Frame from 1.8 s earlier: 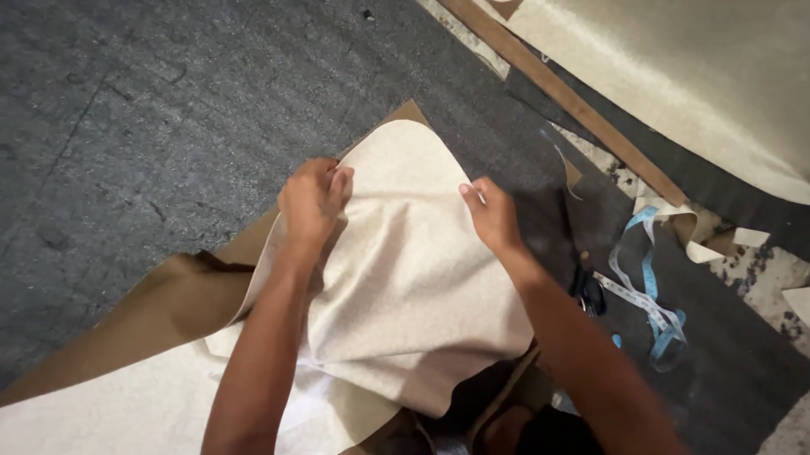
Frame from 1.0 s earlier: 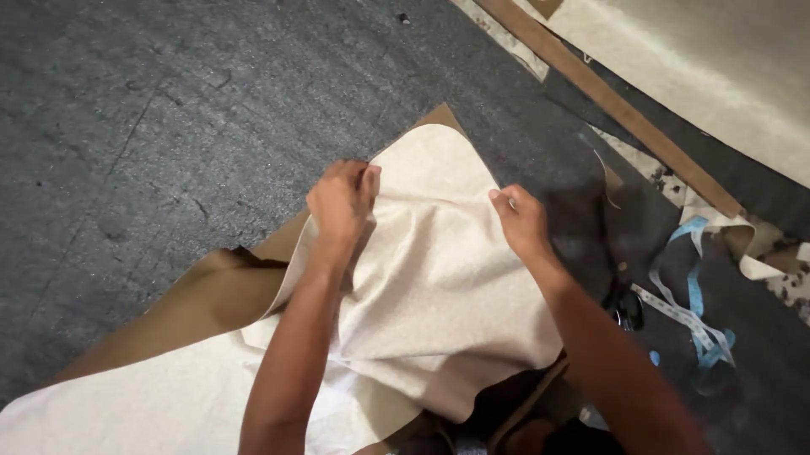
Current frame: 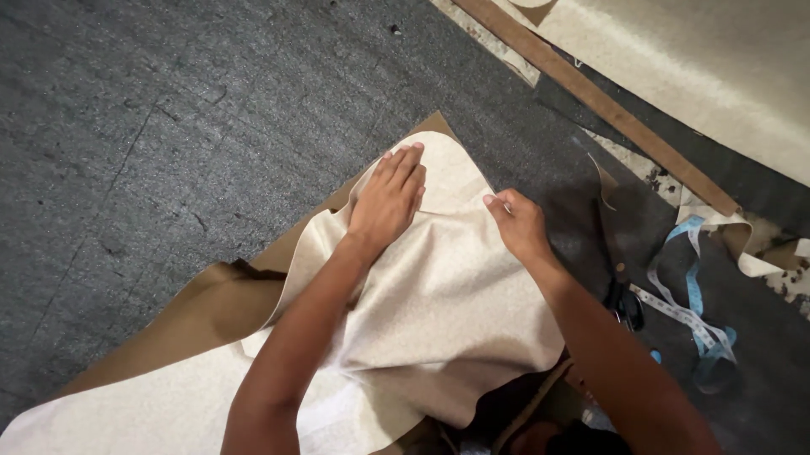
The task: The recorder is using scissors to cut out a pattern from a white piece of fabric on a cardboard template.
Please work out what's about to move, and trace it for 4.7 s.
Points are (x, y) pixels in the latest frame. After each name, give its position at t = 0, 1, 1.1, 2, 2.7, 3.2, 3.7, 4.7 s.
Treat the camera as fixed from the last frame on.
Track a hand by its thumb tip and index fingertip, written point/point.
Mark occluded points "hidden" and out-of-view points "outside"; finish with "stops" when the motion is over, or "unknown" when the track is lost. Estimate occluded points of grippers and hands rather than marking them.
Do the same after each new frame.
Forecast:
white fabric piece with rounded corners: (386, 310) (373, 313) (378, 315) (378, 323) (368, 326) (342, 317) stops
large black-handled scissors: (619, 268) (619, 268) (619, 268) (619, 268) (619, 268) (619, 268) (617, 266) (525, 209)
left hand: (422, 189)/(421, 166) (430, 195)/(429, 155) (459, 203)/(460, 169) (456, 205)/(444, 171) (461, 198)/(450, 171) (467, 197)/(453, 163) (467, 190)/(454, 167) (463, 187)/(453, 168)
right hand: (487, 198)/(497, 204) (487, 192)/(497, 206) (484, 192)/(494, 207) (485, 193)/(499, 210) (486, 189)/(495, 205) (538, 221)/(556, 228) (610, 313)/(631, 297) (541, 247)/(552, 255)

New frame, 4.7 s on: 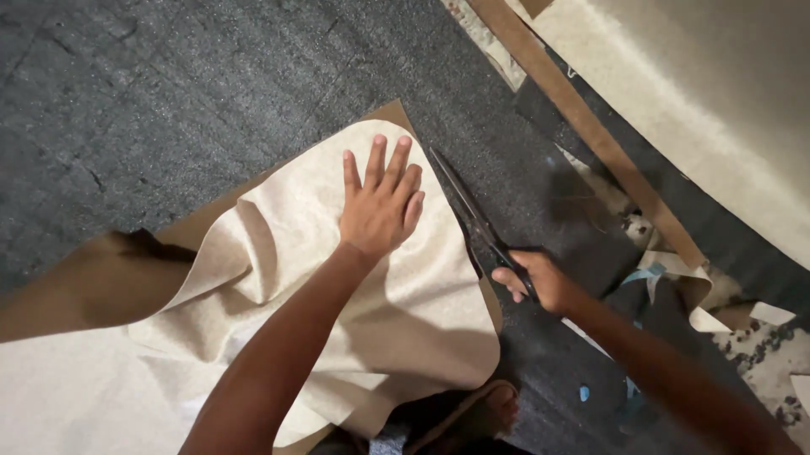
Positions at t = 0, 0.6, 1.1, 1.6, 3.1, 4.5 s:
large black-handled scissors: (485, 230) (474, 232) (470, 229) (471, 217) (494, 179) (487, 128)
right hand: (494, 274)/(505, 283) (481, 275)/(496, 287) (467, 272)/(491, 286) (477, 260)/(493, 274) (517, 218)/(545, 210) (524, 157)/(541, 143)

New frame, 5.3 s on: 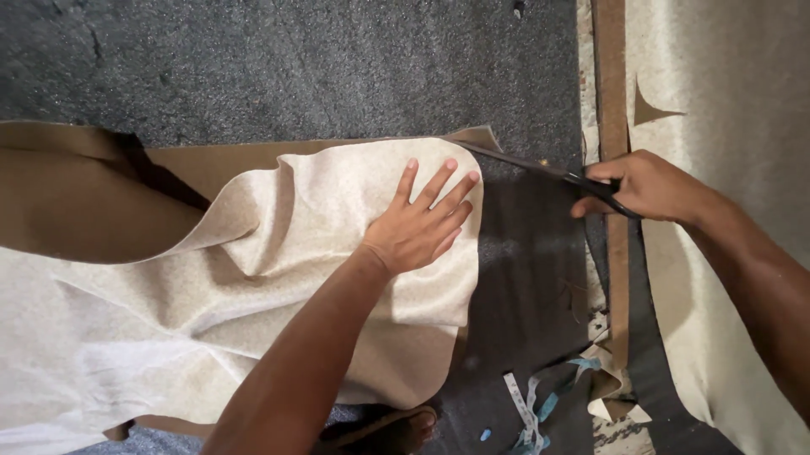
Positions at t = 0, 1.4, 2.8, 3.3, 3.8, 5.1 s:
white fabric piece with rounded corners: (259, 291) (259, 291) (259, 291) (259, 291) (150, 270) (303, 264)
large brown sheet: (95, 196) (95, 196) (95, 196) (95, 196) (95, 196) (8, 243)
large black-handled scissors: (547, 171) (499, 370) hidden hidden hidden hidden
left hand: (453, 235)/(464, 204) (461, 235)/(470, 203) (215, 419)/(211, 384) (65, 438)/(47, 425) outside outside/(102, 452)
right hand: (576, 210)/(581, 205) (481, 416)/(498, 409) (425, 308)/(451, 285) unknown

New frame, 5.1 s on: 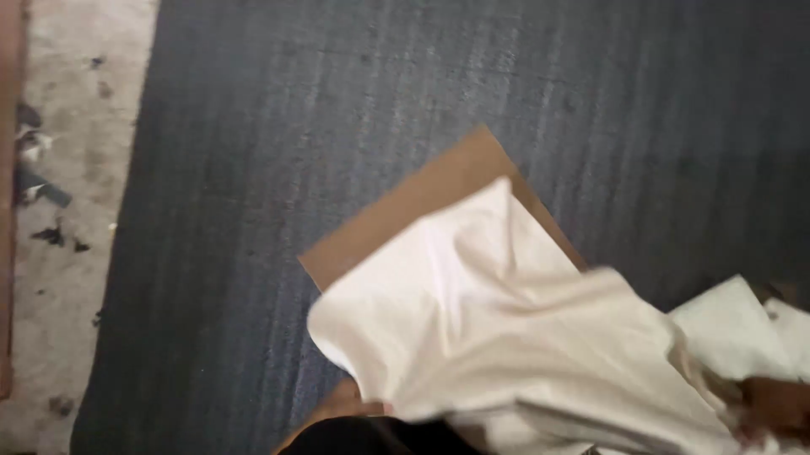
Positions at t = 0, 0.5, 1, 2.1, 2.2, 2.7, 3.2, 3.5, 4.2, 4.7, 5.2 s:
white fabric piece with rounded corners: (532, 329) (529, 376) (543, 378) (525, 347) (524, 348) (517, 342) (512, 342) (507, 338) (509, 342) (506, 341) (502, 337)
large brown sheet: (411, 202) (460, 210) (436, 230) (506, 165) stops
left hand: (380, 396)/(379, 366) (439, 263)/(429, 238) (440, 287)/(435, 285) (409, 237)/(402, 218) (418, 235)/(407, 214) (441, 195)/(438, 198) (449, 200)/(439, 189) (452, 199)/(440, 194) (449, 197)/(440, 191) (509, 222)/(508, 198) (508, 222)/(508, 199)
right hand: (735, 384)/(732, 356) (569, 288)/(582, 271) (579, 290)/(587, 284) (549, 231)/(559, 235) (548, 230)/(559, 234) (549, 227)/(554, 238) (552, 231)/(555, 240) (558, 232)/(557, 244) (552, 231)/(557, 242) stops

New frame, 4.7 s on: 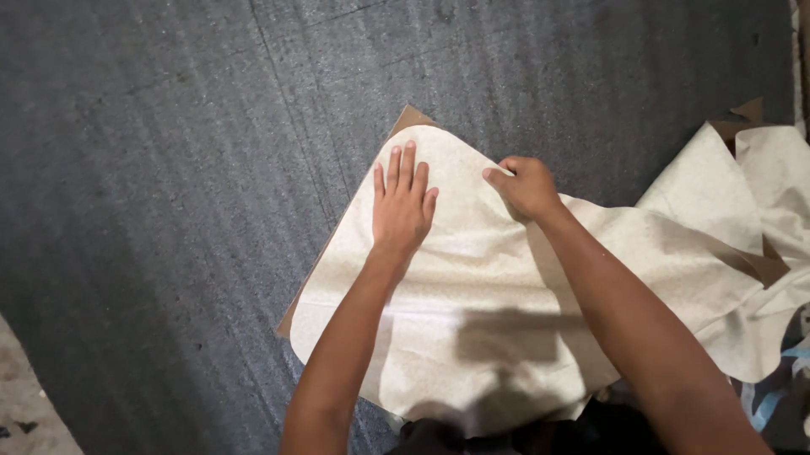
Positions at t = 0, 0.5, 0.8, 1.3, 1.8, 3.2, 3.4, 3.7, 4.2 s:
white fabric piece with rounded corners: (494, 291) (486, 291) (477, 285) (476, 282) (494, 290) stops
large black-handled scissors: hidden (730, 396) (730, 396) hidden hidden hidden hidden (549, 184) (515, 159)
left hand: (435, 190)/(423, 163) (434, 191)/(423, 164) (449, 191)/(447, 168) (460, 192)/(446, 162) (433, 196)/(415, 161) (453, 208)/(445, 180) (457, 204)/(444, 174) stops
right hand: (486, 173)/(495, 180) (483, 176)/(494, 174) (483, 175)/(494, 173) (487, 171)/(496, 172) (508, 175)/(529, 175) (759, 429)/(750, 421) (774, 340)/(780, 339) (586, 232)/(606, 230) (556, 207)/(574, 207)

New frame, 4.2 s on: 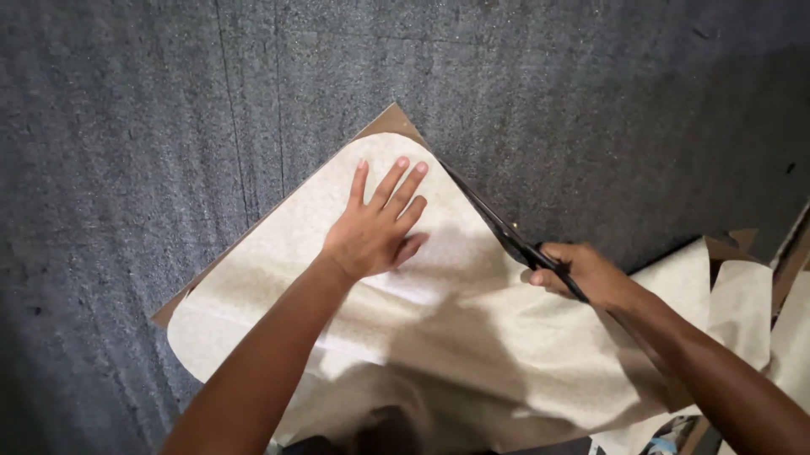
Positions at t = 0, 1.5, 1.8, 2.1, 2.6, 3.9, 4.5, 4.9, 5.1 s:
large black-handled scissors: (511, 236) (494, 204) (492, 191) (497, 181) (491, 156) (477, 103) (474, 88) (489, 72) (565, 34)
brown triangular corner offcut: hidden hidden hidden hidden hidden (392, 110) (392, 110) (386, 88) (383, 73)
right hand: (528, 278)/(546, 283) (529, 247)/(555, 248) (536, 234)/(557, 229) (545, 220)/(570, 212) (552, 191)/(566, 181) (552, 124)/(567, 102) (550, 100)/(560, 69) (545, 108)/(568, 87) (561, 112)/(595, 119)

